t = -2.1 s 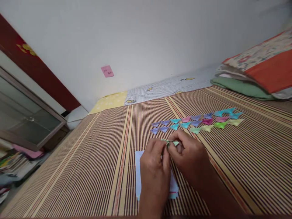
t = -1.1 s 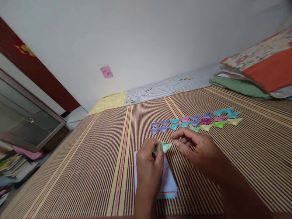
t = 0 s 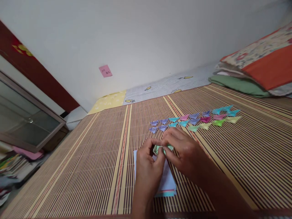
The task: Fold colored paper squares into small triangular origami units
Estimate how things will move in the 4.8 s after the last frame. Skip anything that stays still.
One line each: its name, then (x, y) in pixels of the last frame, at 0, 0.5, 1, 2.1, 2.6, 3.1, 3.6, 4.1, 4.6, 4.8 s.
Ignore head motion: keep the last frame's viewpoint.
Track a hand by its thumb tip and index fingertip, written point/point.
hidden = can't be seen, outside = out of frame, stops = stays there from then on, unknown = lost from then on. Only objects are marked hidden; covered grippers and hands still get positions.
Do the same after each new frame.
left hand: (161, 149)/(165, 146) (157, 141)/(157, 143) (152, 142)/(151, 137) (160, 148)/(164, 149) (163, 148)/(168, 151) (159, 148)/(163, 152) (161, 149)/(163, 155) (163, 150)/(165, 155) stops
right hand: (167, 143)/(165, 150) (168, 141)/(166, 148) (166, 141)/(164, 147) (171, 139)/(170, 142) (171, 141)/(173, 146) (172, 138)/(172, 145) (172, 148)/(169, 151) (169, 149)/(168, 153) (171, 147)/(174, 151) (172, 145)/(176, 151)

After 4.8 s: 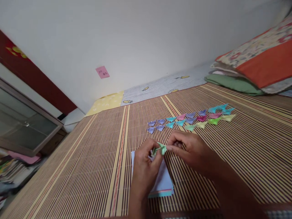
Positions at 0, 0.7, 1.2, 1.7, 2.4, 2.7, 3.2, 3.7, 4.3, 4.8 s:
right hand: (168, 145)/(172, 151) (167, 145)/(170, 148) (168, 145)/(163, 146) (167, 145)/(164, 143) (167, 143)/(164, 146) (165, 142)/(163, 145) (166, 142)/(165, 142) (164, 144)/(166, 150) (167, 145)/(166, 148) (166, 146)/(164, 149)

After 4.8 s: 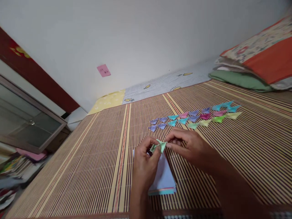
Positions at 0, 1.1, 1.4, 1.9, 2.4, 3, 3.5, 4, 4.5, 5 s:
light green origami unit: (161, 146) (161, 146) (162, 148) (161, 143) (193, 145) (188, 129) (180, 128) stops
left hand: (161, 145)/(162, 149) (162, 145)/(162, 147) (164, 146)/(164, 147) (154, 141)/(157, 135) (142, 134)/(143, 133) (136, 135)/(136, 135) (136, 135)/(138, 136) (137, 135)/(139, 135) stops
right hand: (167, 144)/(166, 147) (164, 145)/(161, 146) (164, 143)/(165, 149) (164, 139)/(165, 144) (199, 141)/(203, 149) (191, 124)/(190, 127) (178, 123)/(178, 119) (177, 126)/(177, 121) (181, 122)/(181, 119) unknown

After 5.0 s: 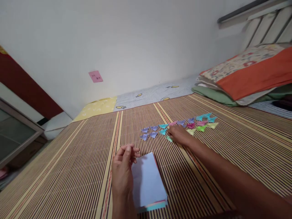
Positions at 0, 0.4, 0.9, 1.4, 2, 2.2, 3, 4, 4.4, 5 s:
left hand: (132, 145)/(133, 146) (131, 145)/(133, 146) (131, 145)/(133, 147) (133, 145)/(134, 146) (130, 145)/(130, 146) (118, 147)/(117, 150) outside outside outside outside

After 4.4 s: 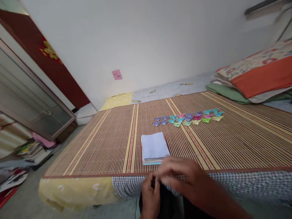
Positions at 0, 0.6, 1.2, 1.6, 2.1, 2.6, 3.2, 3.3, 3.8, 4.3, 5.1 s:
lavender paper square: (155, 145) (155, 146) (178, 137) (170, 141) (162, 120) (161, 122) (167, 134) (167, 138) (164, 125) (162, 119) (160, 122)
left hand: (158, 175)/(161, 178) (158, 177)/(163, 181) (155, 167)/(156, 164) (160, 140)/(150, 121) (156, 120)/(155, 118) (150, 123)/(152, 125) (161, 130)/(161, 130) (165, 133)/(163, 136) (163, 124)/(161, 127) (152, 119)/(152, 120) (156, 120)/(158, 119)
right hand: (161, 180)/(153, 180) (153, 156)/(152, 161) (189, 136)/(187, 131) (178, 128)/(176, 127) (168, 118)/(167, 113) (167, 119)/(167, 119) (168, 120)/(169, 124) (166, 122)/(167, 125) (165, 119)/(169, 126) (169, 119)/(166, 120) (165, 122)/(167, 127)

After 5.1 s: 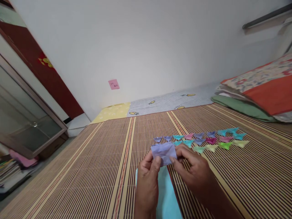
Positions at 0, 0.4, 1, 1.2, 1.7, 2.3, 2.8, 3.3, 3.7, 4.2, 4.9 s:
lavender paper square: (164, 153) (165, 155) (167, 151) (167, 150) (165, 147) (159, 156) (158, 147) (157, 148) (159, 148) (167, 158) (162, 154)
left hand: (160, 154)/(162, 149) (160, 153)/(161, 152) (173, 158)/(173, 158) (172, 157)/(173, 164) (159, 151)/(164, 160) (162, 155)/(160, 158) (157, 151)/(160, 152) (164, 153)/(160, 151) (162, 153)/(162, 155) (164, 157)/(162, 154) (158, 154)/(149, 145)
right hand: (172, 156)/(178, 166) (173, 155)/(180, 166) (175, 150)/(177, 141) (169, 154)/(171, 152) (176, 150)/(175, 155) (178, 154)/(170, 143) (171, 154)/(172, 161) (172, 151)/(175, 157) (176, 151)/(176, 141) (179, 159)/(170, 147) (171, 158)/(171, 163)

